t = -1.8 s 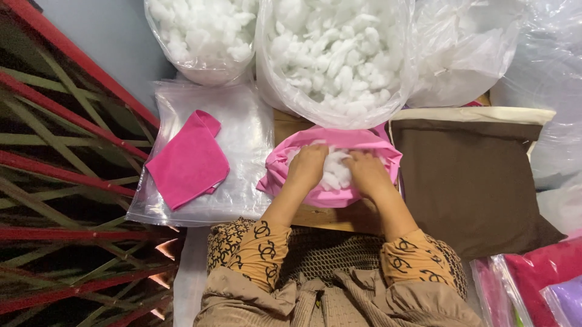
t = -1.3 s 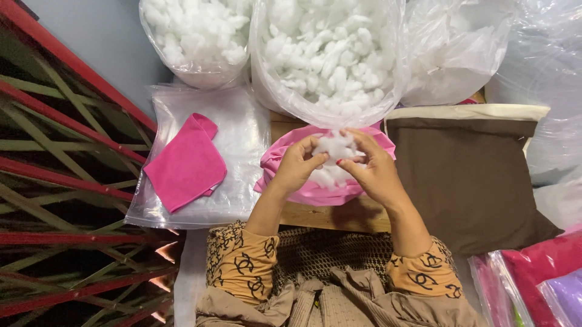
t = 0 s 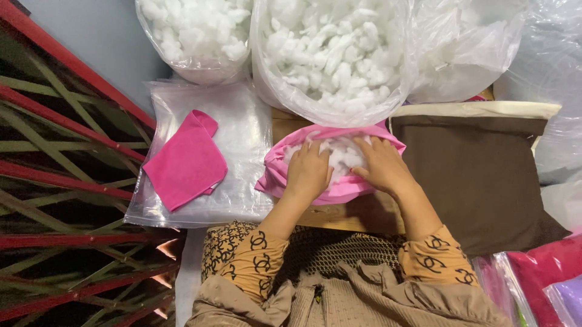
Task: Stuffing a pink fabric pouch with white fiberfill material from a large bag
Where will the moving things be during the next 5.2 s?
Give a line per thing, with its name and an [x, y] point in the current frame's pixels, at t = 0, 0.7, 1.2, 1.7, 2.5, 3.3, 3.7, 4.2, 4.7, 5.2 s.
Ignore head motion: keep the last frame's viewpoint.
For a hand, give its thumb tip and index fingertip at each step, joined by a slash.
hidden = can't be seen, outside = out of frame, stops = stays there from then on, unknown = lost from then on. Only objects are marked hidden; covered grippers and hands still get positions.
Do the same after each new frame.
light pink fabric pouch: [331, 173] [337, 168] [344, 164] [347, 167] [344, 167] [349, 177] [333, 170] [334, 173] stops
left hand: [331, 170]/[325, 154] [293, 141]/[286, 129] [277, 144]/[265, 139] [280, 147]/[276, 127] [261, 142]/[260, 126] [255, 161]/[248, 145] [239, 149]/[236, 122] [299, 207]/[283, 190] [301, 195]/[303, 198] [339, 185]/[321, 166]
right hand: [352, 170]/[355, 140] [381, 148]/[374, 138] [429, 137]/[425, 131] [432, 130]/[430, 126] [430, 136]/[422, 137] [438, 143]/[444, 124] [453, 144]/[449, 128] [406, 199]/[392, 188] [374, 207]/[368, 204] [360, 175]/[358, 168]

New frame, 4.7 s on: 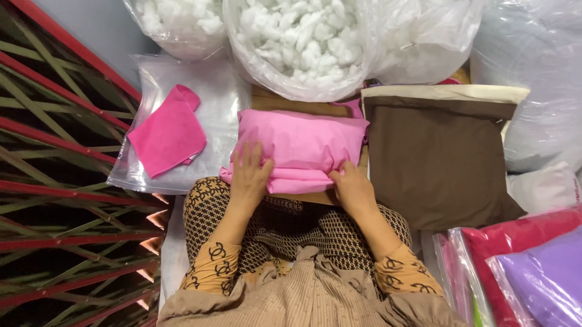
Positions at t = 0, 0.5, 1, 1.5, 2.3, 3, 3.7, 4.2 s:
left hand: [266, 165]/[267, 168] [303, 158]/[288, 140] [303, 149]/[297, 128] [291, 132]/[280, 122] [264, 134]/[232, 127] [278, 131]/[273, 129] [283, 124]/[283, 118] [280, 129]/[282, 121]
right hand: [336, 181]/[331, 178] [323, 149]/[322, 143] [309, 140]/[317, 125] [308, 133]/[313, 112] [287, 135]/[289, 116] [301, 136]/[299, 125] [297, 116]/[293, 116] [291, 121]/[286, 112]

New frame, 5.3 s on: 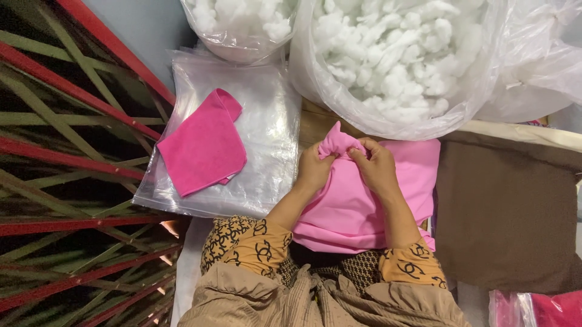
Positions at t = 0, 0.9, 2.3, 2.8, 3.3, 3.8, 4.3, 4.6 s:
light pink fabric pouch: [364, 194] [362, 195] [363, 192] [350, 189] [342, 189] [344, 197] stops
left hand: [338, 156]/[337, 147] [339, 141]/[337, 137] [339, 150]/[330, 142] [312, 132]/[298, 113] [365, 157]/[349, 160] [358, 171]/[363, 166] [375, 165]/[373, 163] [378, 169]/[370, 162]
right hand: [350, 152]/[350, 149] [346, 156]/[344, 147] [347, 146]/[347, 147] [349, 170]/[353, 154] [390, 154]/[396, 149] [377, 186]/[404, 150] [385, 173]/[390, 159] [385, 163]/[383, 155]

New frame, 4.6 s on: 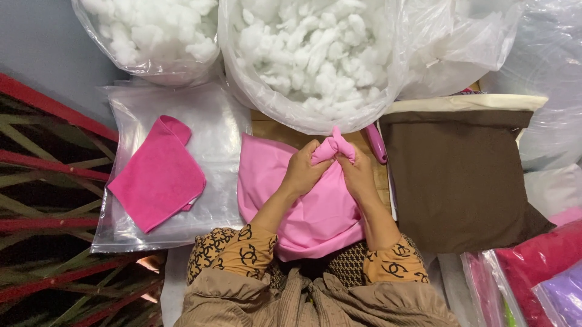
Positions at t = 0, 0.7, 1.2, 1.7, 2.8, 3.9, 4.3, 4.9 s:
light pink fabric pouch: [307, 196] [307, 195] [307, 191] [306, 183] [345, 197] [316, 171] [322, 178] [325, 163]
left hand: [331, 162]/[322, 157] [332, 152]/[329, 154] [321, 150]/[310, 130] [305, 178]/[298, 156] [222, 207]/[213, 186] [220, 166]/[226, 145] [234, 189]/[244, 162] [243, 157]/[239, 132]
right hand: [336, 155]/[332, 148] [340, 148]/[338, 151] [359, 137]/[372, 124] [314, 165]/[320, 146] [483, 132]/[484, 139] [395, 156]/[400, 137] [402, 187]/[405, 165] [388, 166]/[395, 129]

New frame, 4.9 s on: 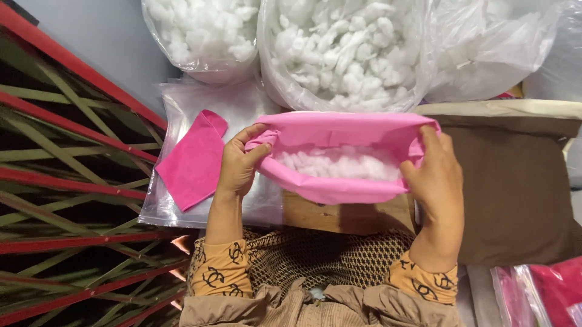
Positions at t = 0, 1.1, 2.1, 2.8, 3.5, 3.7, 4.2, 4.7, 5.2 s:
left hand: [268, 148]/[267, 126] [267, 150]/[267, 113] [282, 172]/[282, 136] [289, 176]/[286, 137] [320, 183]/[320, 162] [335, 176]/[329, 170] [322, 161]/[322, 142] [335, 155]/[326, 137] [335, 160]/[326, 139]
right hand: [407, 166]/[417, 129] [457, 161]/[464, 117] [396, 193]/[419, 158] [376, 187]/[389, 140] [345, 174]/[343, 167] [344, 173]/[343, 166] [341, 168]/[346, 138] [344, 155]/[347, 138] [345, 155]/[364, 130]

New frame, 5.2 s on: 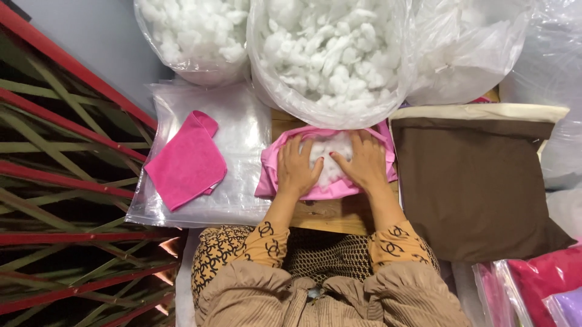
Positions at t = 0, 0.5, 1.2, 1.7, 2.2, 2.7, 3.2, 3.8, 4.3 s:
white fiberfill clump: hidden hidden hidden [332, 67] [349, 37] [334, 60] [346, 41] [358, 40] [315, 151]
left hand: [322, 158]/[313, 138] [323, 165]/[316, 143] [328, 94]/[322, 37] [326, 89]/[317, 79] [328, 66]/[330, 32] [325, 86]/[323, 73] [335, 44]/[332, 22] [340, 43]/[348, 34] [306, 168]/[298, 133]
right hand: [331, 154]/[350, 131] [328, 162]/[333, 142] [330, 61]/[343, 22] [335, 80]/[350, 63] [339, 52]/[362, 17] [348, 84]/[340, 67] [348, 52]/[351, 11] [375, 43]/[378, 28] [326, 160]/[326, 143]

